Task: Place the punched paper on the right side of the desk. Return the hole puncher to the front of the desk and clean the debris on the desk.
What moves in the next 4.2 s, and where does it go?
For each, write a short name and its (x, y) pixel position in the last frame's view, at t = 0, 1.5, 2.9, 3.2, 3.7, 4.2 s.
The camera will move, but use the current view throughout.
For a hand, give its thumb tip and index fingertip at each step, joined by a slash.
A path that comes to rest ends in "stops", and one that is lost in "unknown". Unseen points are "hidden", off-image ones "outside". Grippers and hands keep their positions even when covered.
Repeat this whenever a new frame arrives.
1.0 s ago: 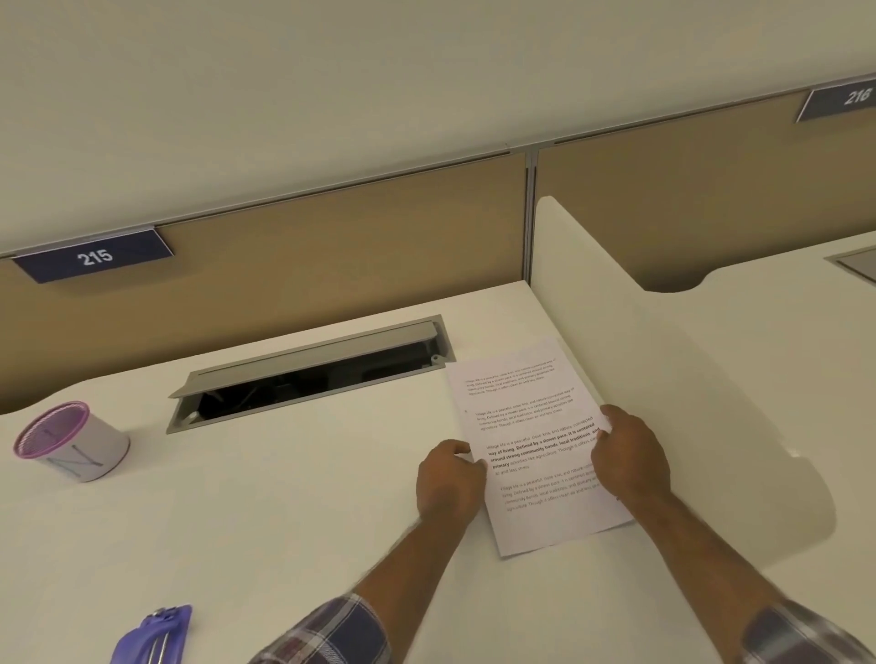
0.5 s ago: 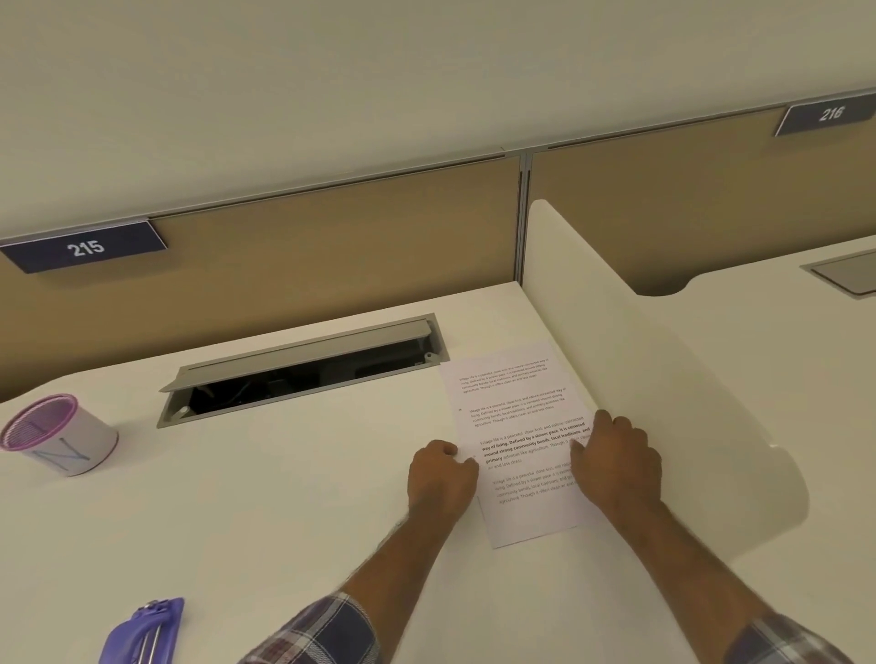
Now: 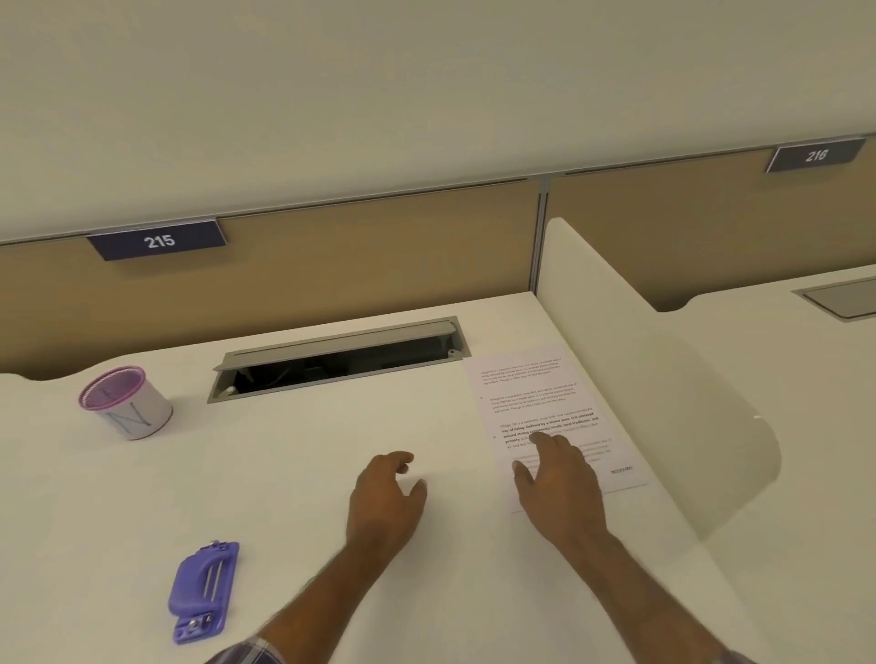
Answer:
purple hole puncher: (204, 590) (204, 591) (200, 548) (221, 525) (245, 438) (258, 397)
left hand: (419, 479)/(409, 454) (167, 564)/(157, 514) (162, 562)/(160, 514) (158, 566)/(163, 517) (164, 562)/(157, 514) (164, 562)/(160, 514)
right hand: (518, 458)/(531, 433) outside/(206, 525) (185, 596)/(224, 514) (218, 564)/(242, 502) (230, 452)/(275, 430) (247, 402)/(302, 389)

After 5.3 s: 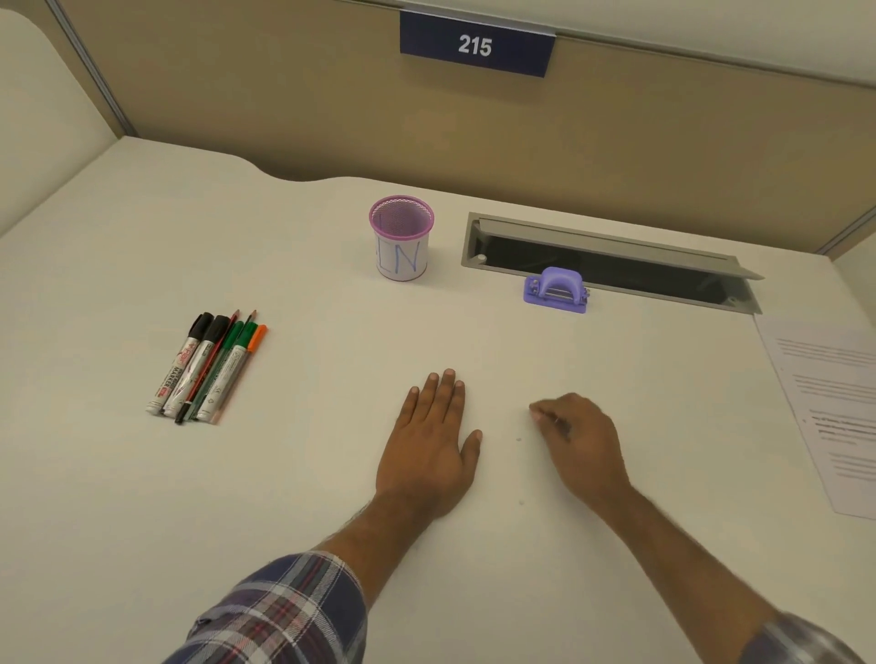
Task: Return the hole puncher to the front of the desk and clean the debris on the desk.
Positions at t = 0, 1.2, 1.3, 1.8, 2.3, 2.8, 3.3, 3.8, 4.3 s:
left hand: (474, 428)/(457, 376) (472, 412)/(431, 361) (473, 412)/(432, 364) (475, 413)/(433, 365) (471, 419)/(444, 365) (475, 424)/(455, 370) stops
right hand: (540, 414)/(534, 413) (460, 221)/(452, 235) (446, 205)/(438, 218) (431, 196)/(416, 193) (463, 270)/(455, 262) (534, 471)/(523, 462) (520, 498)/(513, 498) (543, 447)/(531, 453) (469, 211)/(454, 219)

